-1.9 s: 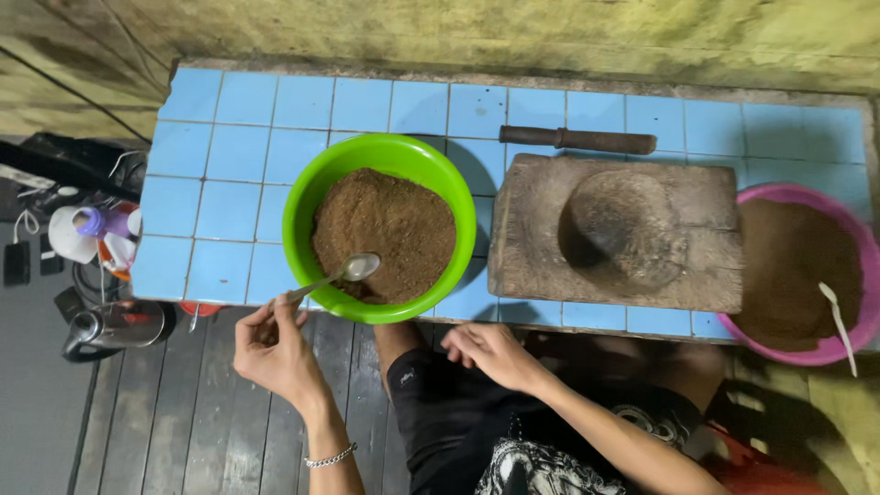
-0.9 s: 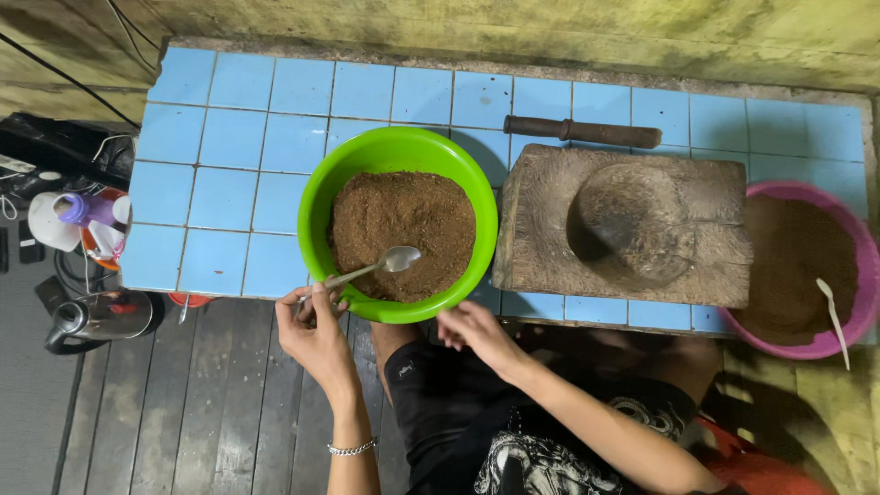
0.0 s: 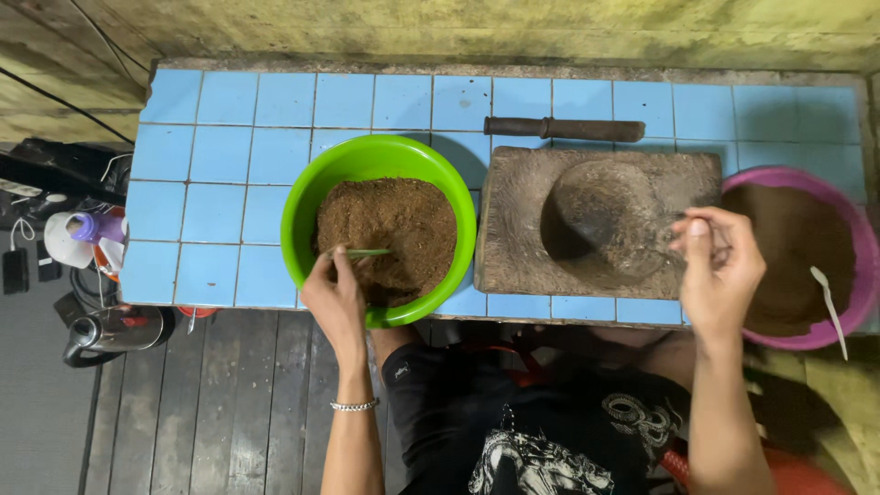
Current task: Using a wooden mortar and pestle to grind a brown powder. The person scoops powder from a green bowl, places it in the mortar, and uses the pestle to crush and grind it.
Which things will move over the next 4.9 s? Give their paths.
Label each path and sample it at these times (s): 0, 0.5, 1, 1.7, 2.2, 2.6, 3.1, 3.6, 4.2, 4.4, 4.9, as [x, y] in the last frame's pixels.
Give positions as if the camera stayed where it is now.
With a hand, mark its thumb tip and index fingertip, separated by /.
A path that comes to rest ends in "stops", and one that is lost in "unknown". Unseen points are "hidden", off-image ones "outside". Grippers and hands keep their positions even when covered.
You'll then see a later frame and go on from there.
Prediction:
metal spoon: [359, 253] [361, 248] [362, 251] [453, 216] [565, 216] [575, 214] [522, 209] [365, 276] [398, 258] [396, 256] [392, 247]
left hand: [339, 247]/[357, 252] [316, 252]/[332, 247] [320, 253]/[335, 248] [397, 209]/[411, 203] [548, 219]/[560, 210] [556, 230]/[571, 212] [462, 223]/[477, 207] [322, 277]/[331, 268] [366, 255]/[378, 249] [362, 256]/[375, 252] [349, 252]/[358, 247]
right hand: [695, 221]/[690, 214] [700, 225]/[692, 219] [698, 229]/[688, 224] [744, 225]/[739, 223] [737, 227]/[727, 223] [733, 225]/[725, 223] [725, 223]/[717, 225] [715, 224]/[706, 231] [701, 222]/[696, 229] stops

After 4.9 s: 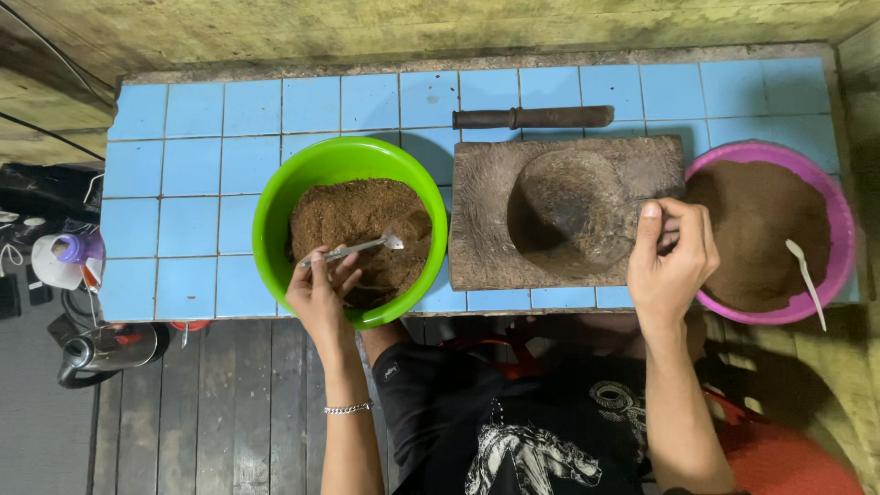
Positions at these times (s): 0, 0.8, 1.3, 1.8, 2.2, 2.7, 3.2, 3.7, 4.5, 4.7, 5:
metal spoon: [360, 247] [351, 246] [497, 206] [537, 203] [531, 208] [496, 210] [308, 255] [339, 264] [341, 243] stops
left hand: [316, 255]/[326, 250] [302, 257]/[309, 248] [443, 208]/[449, 193] [507, 213]/[520, 196] [521, 223]/[533, 212] [442, 221]/[458, 209] [251, 278]/[261, 268] [319, 263]/[328, 260] [303, 250]/[312, 242] stops

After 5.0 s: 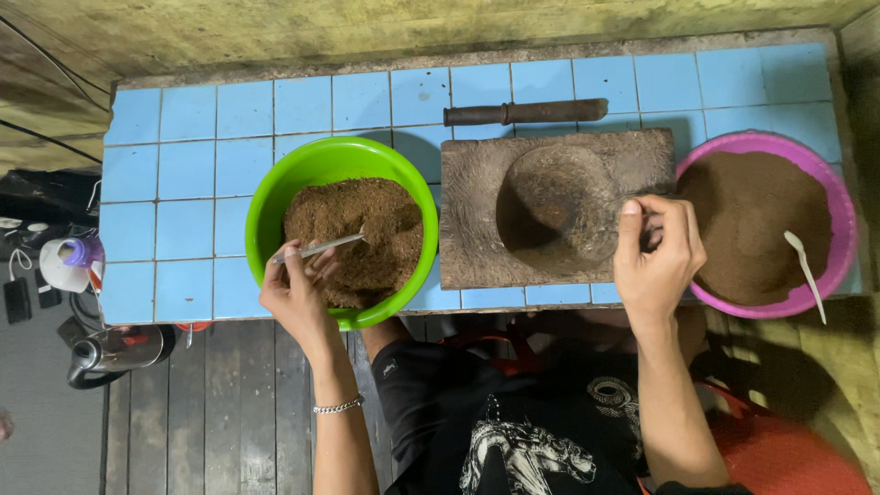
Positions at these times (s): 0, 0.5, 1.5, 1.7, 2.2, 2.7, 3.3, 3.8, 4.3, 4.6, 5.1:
metal spoon: [337, 242] [360, 217] [507, 211] [479, 206] [306, 260] [351, 243] [324, 256] [326, 257] [327, 255] [344, 257] [338, 258]
left hand: [292, 250]/[301, 241] [305, 225]/[309, 210] [471, 220]/[485, 211] [425, 231]/[435, 213] [256, 277]/[258, 270] [322, 246]/[325, 239] [283, 270]/[287, 261] [282, 268]/[286, 261] [282, 268]/[286, 259] [305, 260]/[312, 255] [292, 267]/[299, 259]

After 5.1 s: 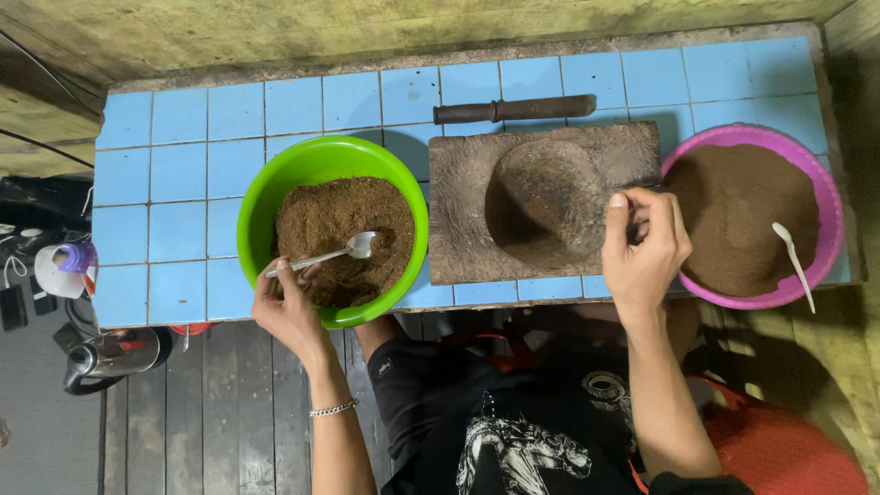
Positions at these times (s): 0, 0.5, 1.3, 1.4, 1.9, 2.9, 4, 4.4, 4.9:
metal spoon: [329, 256] [326, 244] [472, 202] [459, 201] [319, 246] [338, 258] [320, 251] [397, 197] [468, 188]
left hand: [282, 266]/[289, 258] [268, 254]/[270, 242] [445, 207]/[455, 194] [418, 215]/[423, 200] [267, 271]/[270, 259] [299, 262]/[305, 257] [266, 265]/[270, 256] [346, 205]/[348, 192] [449, 193]/[458, 181]

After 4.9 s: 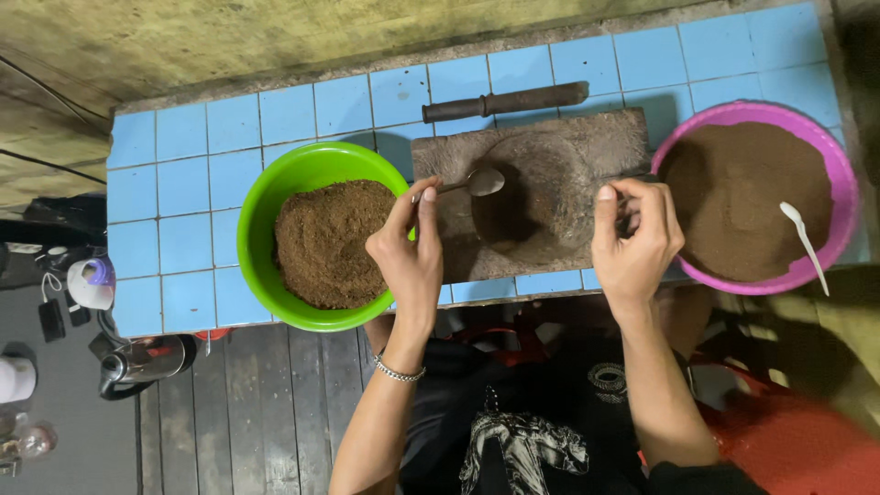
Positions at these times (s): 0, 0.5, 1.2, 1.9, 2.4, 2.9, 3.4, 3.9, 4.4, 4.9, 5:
metal spoon: [455, 186] [486, 222] stops
left hand: [428, 194]/[437, 181] [501, 214]/[462, 181] [433, 201]/[426, 158] [436, 234]/[435, 186] [432, 213]/[426, 164] [432, 210]/[425, 168] [428, 205]/[424, 168] [427, 204]/[431, 171] [427, 206]/[437, 177] stops
right hand: [611, 186]/[612, 187] [609, 186]/[612, 188] [605, 199]/[652, 145] [625, 193]/[648, 143] [623, 203]/[651, 153] [632, 203]/[651, 157] [637, 207]/[653, 162] [633, 204]/[653, 161] [628, 197]/[652, 156] stops

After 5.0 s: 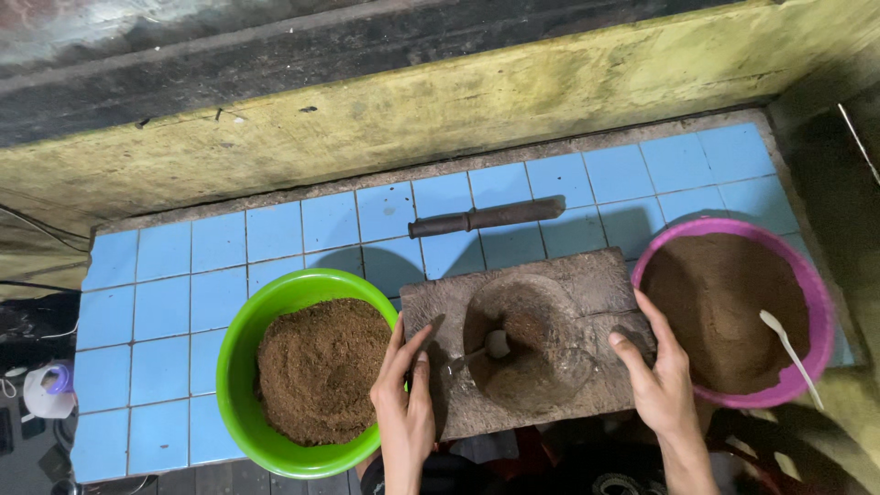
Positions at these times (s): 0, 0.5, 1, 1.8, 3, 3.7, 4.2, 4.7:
wooden block mortar: [524, 344] [525, 337] [525, 337] [525, 337] [525, 337] [525, 337] [520, 348] [516, 359]
dark wooden pestle: [485, 217] [485, 217] [486, 215] [477, 223] [564, 311] [573, 300] [592, 302] [593, 306]
left hand: [420, 358]/[430, 327] [430, 357]/[414, 317] [442, 235]/[439, 207] [441, 235]/[440, 219] [621, 363]/[580, 325] [515, 384]/[440, 298] [492, 380]/[449, 324] [472, 370]/[435, 326]
right hand: [617, 338]/[636, 293] [621, 324]/[635, 281] [533, 216]/[523, 191] [521, 213]/[518, 199] [547, 348]/[548, 345] [562, 302]/[561, 315] [592, 291]/[584, 311] [597, 293]/[588, 313]

